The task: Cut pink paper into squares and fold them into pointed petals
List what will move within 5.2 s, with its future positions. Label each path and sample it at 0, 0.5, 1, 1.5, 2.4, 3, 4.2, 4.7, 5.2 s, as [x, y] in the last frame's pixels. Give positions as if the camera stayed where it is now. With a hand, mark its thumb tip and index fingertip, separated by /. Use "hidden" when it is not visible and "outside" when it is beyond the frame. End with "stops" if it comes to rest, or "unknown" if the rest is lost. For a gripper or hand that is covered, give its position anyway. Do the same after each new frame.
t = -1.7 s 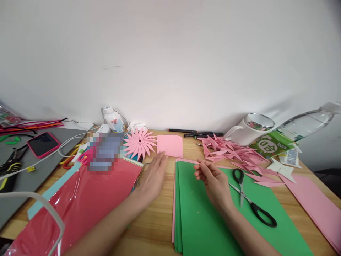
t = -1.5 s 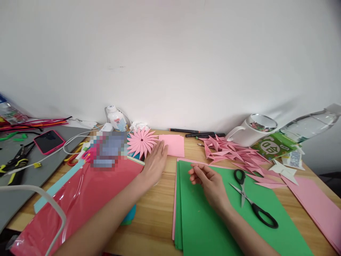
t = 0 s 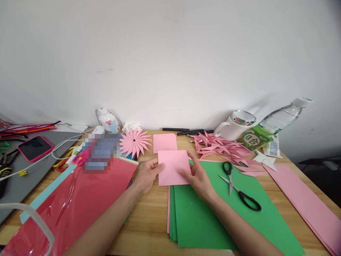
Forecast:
pink paper square: [174, 167] [170, 165] [174, 170] [174, 179] [171, 178] [172, 166] [172, 167] [172, 170] [172, 170]
left hand: [169, 165]/[171, 161] [166, 166]/[165, 156] [168, 170]/[169, 160] [169, 168]/[173, 165] [167, 166]/[167, 167] [160, 165]/[173, 161] [164, 163]/[166, 165] [166, 165]/[168, 166] [166, 165]/[168, 167]
right hand: [180, 168]/[181, 154] [189, 160]/[188, 155] [192, 157]/[188, 167] [184, 162]/[187, 170] [184, 162]/[185, 164] [181, 166]/[183, 170] stops

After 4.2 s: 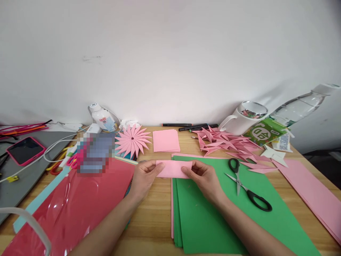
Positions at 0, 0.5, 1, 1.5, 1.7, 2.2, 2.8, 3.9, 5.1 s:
pink paper square: [174, 169] [175, 172] [175, 172] [175, 173] [175, 173] [175, 174] [178, 176] [198, 187] [197, 187]
left hand: [165, 164]/[167, 165] [168, 167]/[169, 166] [167, 166]/[170, 167] [166, 166]/[168, 171] [166, 165]/[167, 171] [165, 166]/[167, 170] [169, 168]/[168, 172] [186, 185]/[188, 192] [206, 232]/[193, 192]
right hand: [184, 170]/[186, 171] [182, 169]/[183, 170] [183, 169]/[184, 170] [183, 169]/[184, 170] [183, 170]/[184, 169] [183, 169]/[185, 169] [184, 170]/[187, 171] [205, 179]/[205, 179] [208, 208]/[201, 195]

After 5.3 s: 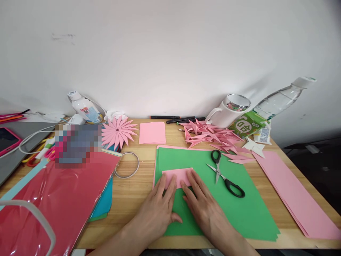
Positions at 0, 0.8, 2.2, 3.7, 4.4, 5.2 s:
pink paper square: [178, 178] [179, 178] [179, 178] [177, 179] [180, 193] [181, 210]
left hand: [183, 220]/[176, 186] [184, 220]/[179, 187] [183, 214]/[179, 185] [162, 205]/[165, 191] [162, 200]/[162, 175] [167, 203]/[169, 194]
right hand: [187, 197]/[180, 184] [187, 197]/[180, 183] [188, 192]/[185, 191] [186, 183]/[182, 176] [187, 187]/[185, 181] [188, 211]/[180, 193]

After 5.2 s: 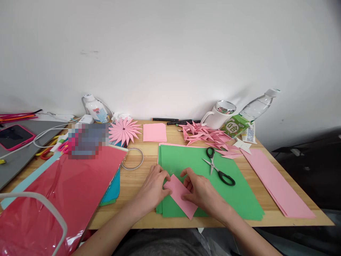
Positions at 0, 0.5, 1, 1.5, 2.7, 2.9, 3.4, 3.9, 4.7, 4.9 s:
pink paper square: [182, 196] [181, 202] [163, 161] [159, 152] [157, 141] [157, 141] [159, 142] [161, 143] [158, 145] [158, 145]
black-handled scissors: [216, 167] [216, 167] [216, 167] [216, 167] [211, 169] [202, 159] [177, 145] [185, 139] [174, 155] [174, 155]
left hand: [169, 190]/[171, 183] [167, 190]/[169, 188] [161, 151]/[163, 153] [157, 143]/[157, 144] [156, 133]/[155, 138] [156, 133]/[156, 137] [160, 138]/[158, 139] [161, 139]/[160, 139] [158, 138]/[156, 135] [158, 137]/[156, 136]
right hand: [187, 196]/[180, 181] [185, 198]/[177, 178] [161, 166]/[169, 164] [179, 149]/[175, 154] [215, 172]/[207, 165] [202, 157]/[197, 155] [171, 147]/[173, 143] [185, 139]/[180, 133] [167, 161]/[164, 155] [166, 161]/[164, 156]

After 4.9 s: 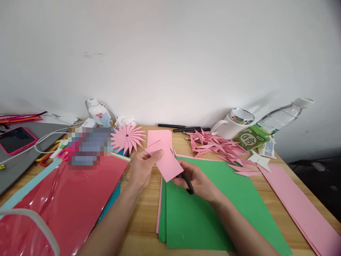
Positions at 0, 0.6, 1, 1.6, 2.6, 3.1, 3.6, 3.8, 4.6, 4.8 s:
pink paper square: [165, 160] [165, 162] [165, 163] [165, 163] [167, 165] stops
left hand: [165, 151]/[163, 148] [166, 154]/[164, 151] [167, 154]/[164, 151] [167, 155]/[164, 152] [170, 157]/[167, 156] stops
right hand: [173, 181]/[171, 173] [172, 183]/[170, 173] [171, 184]/[172, 174] [171, 184]/[175, 177] [172, 185]/[174, 175] [172, 185]/[175, 178] [172, 185]/[170, 175] [172, 184]/[173, 176] [173, 185]/[178, 181] [174, 184]/[177, 181]

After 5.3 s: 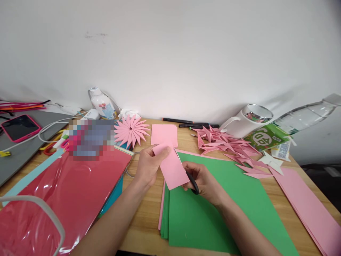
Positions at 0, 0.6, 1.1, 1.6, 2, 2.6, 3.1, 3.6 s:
pink paper square: [171, 166] [172, 169] [172, 168] [172, 168] [174, 173] stops
left hand: [174, 148]/[170, 153] [176, 151]/[172, 154] [176, 151]/[171, 155] [175, 150]/[170, 155] [177, 155]/[173, 158] [177, 155]/[172, 159] [178, 155]/[172, 161] [180, 157]/[172, 164]
right hand: [178, 185]/[182, 180] [176, 191]/[178, 176] [176, 193]/[181, 179] [174, 191]/[181, 179] [173, 193]/[180, 177] [174, 191]/[181, 178] [173, 186]/[179, 177] [174, 183]/[182, 179]

